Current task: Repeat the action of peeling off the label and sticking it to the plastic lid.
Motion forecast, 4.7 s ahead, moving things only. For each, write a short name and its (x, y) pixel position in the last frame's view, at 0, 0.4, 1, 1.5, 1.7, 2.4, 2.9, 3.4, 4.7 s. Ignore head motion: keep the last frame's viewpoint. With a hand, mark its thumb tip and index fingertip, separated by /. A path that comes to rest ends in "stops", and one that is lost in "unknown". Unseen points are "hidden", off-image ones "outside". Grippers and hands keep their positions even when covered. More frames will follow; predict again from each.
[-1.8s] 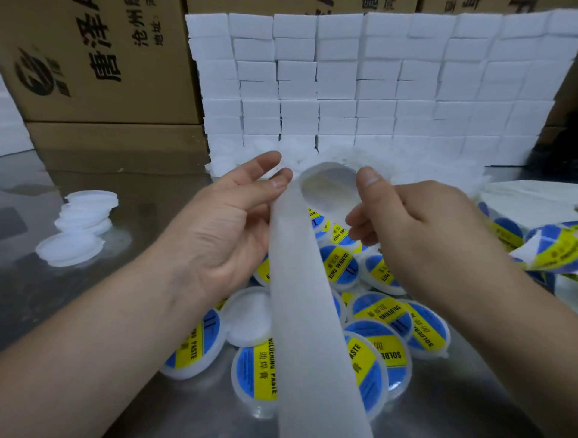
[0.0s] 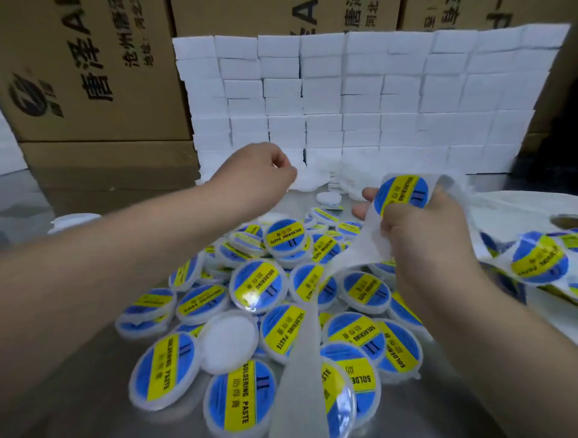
long white label backing strip: (366, 246) (374, 248) (365, 250) (346, 304) (332, 327) (332, 321) (335, 324) (352, 338) (354, 324)
round white plastic lid: hidden hidden hidden (269, 173) (269, 212) (269, 248) (254, 243) (255, 245) (232, 227)
round blue and yellow label: (401, 195) (396, 182) (398, 187) (371, 197) (360, 200) (319, 215) (292, 217) (296, 229) (315, 219)
right hand: (380, 217)/(381, 190) (383, 207)/(374, 198) (377, 212)/(372, 191) (324, 221)/(308, 199) (363, 189)/(335, 208) (330, 236)/(333, 194) (314, 255)/(282, 218) (315, 258)/(284, 250) (317, 201)/(302, 231)

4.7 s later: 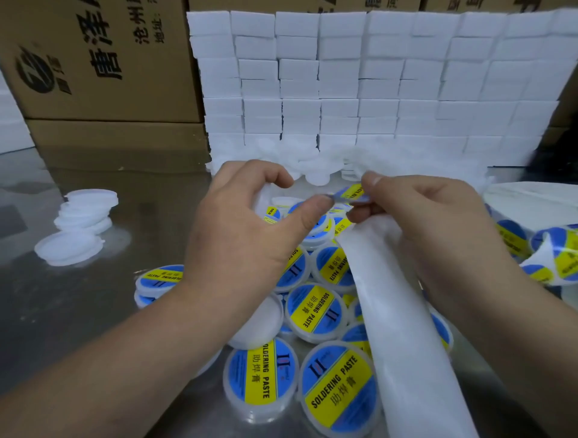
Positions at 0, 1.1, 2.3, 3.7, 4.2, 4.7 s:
long white label backing strip: (393, 303) (401, 291) (412, 290) (389, 323) (392, 314) (367, 299)
round white plastic lid: (264, 199) (293, 213) (303, 199) (319, 231) (282, 230) hidden
round blue and yellow label: (353, 192) (302, 206) (309, 199) (320, 231) (284, 230) hidden
left hand: (334, 195)/(303, 189) (263, 152)/(315, 165) (284, 165)/(307, 156) (323, 206)/(343, 184) (277, 183)/(284, 171) (314, 184)/(340, 183)
right hand: (357, 173)/(337, 206) (319, 221)/(299, 212) (343, 218)/(305, 204) (324, 211)/(327, 227) (340, 195)/(333, 185) (345, 214)/(338, 146)

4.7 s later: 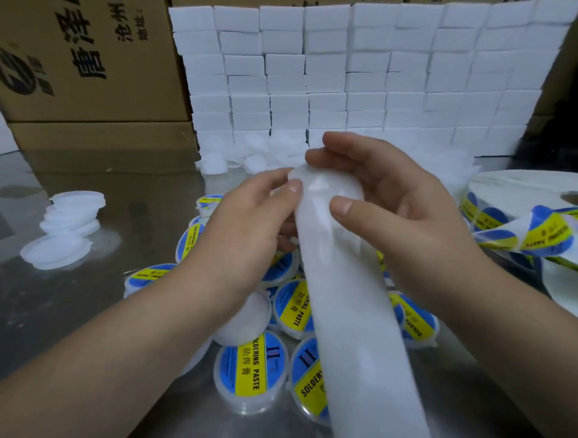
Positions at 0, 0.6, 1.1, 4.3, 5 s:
long white label backing strip: (352, 289) (282, 285) (291, 249) (484, 422) hidden
round blue and yellow label: hidden hidden (363, 169) (458, 275) hidden
left hand: (299, 178)/(324, 176) (299, 188)/(297, 170) (318, 213)/(334, 184) (222, 189)/(200, 79) unknown
right hand: (327, 206)/(317, 139) (331, 200)/(321, 230) (364, 135)/(347, 159) outside/(338, 331) unknown

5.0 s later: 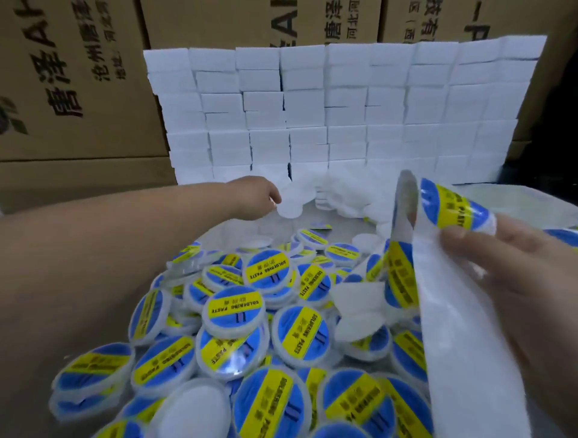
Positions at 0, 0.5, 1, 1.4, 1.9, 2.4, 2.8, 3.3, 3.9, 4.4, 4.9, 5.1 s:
long white label backing strip: hidden hidden hidden (377, 383) (436, 291) (323, 378) (323, 390) (333, 413) (342, 388) (352, 409) (360, 409) (364, 407)
round white plastic lid: hidden hidden hidden hidden (244, 286) (210, 268) (227, 280) (249, 295) (183, 262) (200, 291) (216, 270) (221, 263)
round blue and yellow label: hidden hidden hidden (318, 224) (388, 124) (310, 230) (299, 269) (295, 279) (239, 230) (287, 288) (296, 275) (301, 275)

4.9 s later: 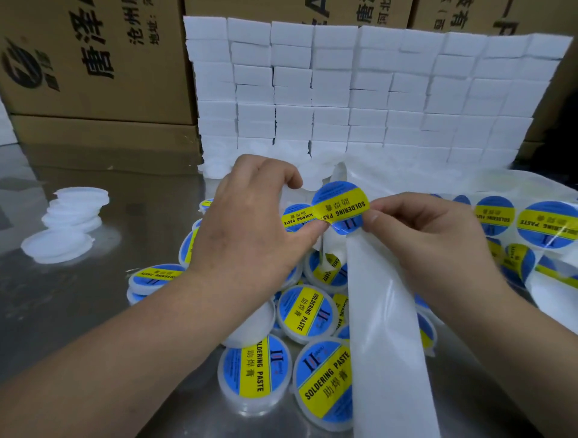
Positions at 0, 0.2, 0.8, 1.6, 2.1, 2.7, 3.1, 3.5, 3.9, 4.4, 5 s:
long white label backing strip: (384, 307) (386, 308) (384, 312) (397, 307) (402, 309) (410, 309) (410, 310) (410, 310) (375, 311) (376, 325) (376, 310)
round white plastic lid: (275, 197) (276, 195) (266, 182) (297, 197) (301, 201) (302, 204) (304, 205) (304, 208) (291, 187) (324, 233) (276, 231)
round blue and yellow label: (340, 207) (341, 209) (315, 211) (307, 204) (306, 209) (308, 208) (309, 209) (308, 212) (295, 187) (325, 235) (277, 230)
left hand: (327, 221)/(306, 182) (292, 215)/(300, 183) (257, 144)/(283, 132) (286, 157)/(319, 158) (325, 194)/(326, 166) (325, 206)/(330, 168) (325, 208)/(332, 171) (324, 204)/(340, 177) (296, 161)/(297, 143) (335, 205)/(350, 206) (270, 197)/(264, 182)
right hand: (356, 211)/(350, 211) (358, 206)/(353, 218) (351, 239)/(333, 218) (349, 255)/(315, 213) (344, 258)/(310, 218) (346, 256)/(315, 214) (345, 254)/(316, 221) (344, 252)/(317, 217) (362, 210)/(336, 220) (323, 233)/(327, 253) (354, 236)/(335, 222)

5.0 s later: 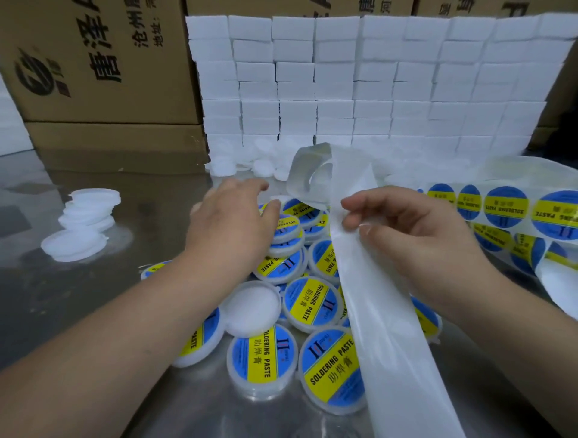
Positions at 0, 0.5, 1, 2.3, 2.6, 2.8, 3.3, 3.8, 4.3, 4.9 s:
long white label backing strip: (379, 298) (338, 297) (384, 294) hidden hidden hidden (373, 286) (379, 302) (378, 309) (378, 290)
round white plastic lid: (281, 225) hidden hidden (285, 238) stops
round blue and yellow label: (282, 224) hidden hidden (285, 236) stops
round white plastic lid: hidden hidden hidden hidden hidden hidden (310, 120) (305, 169) (299, 229) hidden
round blue and yellow label: (314, 169) (308, 173) (347, 187) hidden hidden hidden (327, 203) (339, 197) (330, 211) (267, 156)
left hand: (274, 192)/(268, 178) (314, 173)/(290, 211) (350, 221)/(371, 204) unknown
right hand: (357, 227)/(337, 212) (331, 276)/(313, 261) (345, 220)/(335, 208) unknown

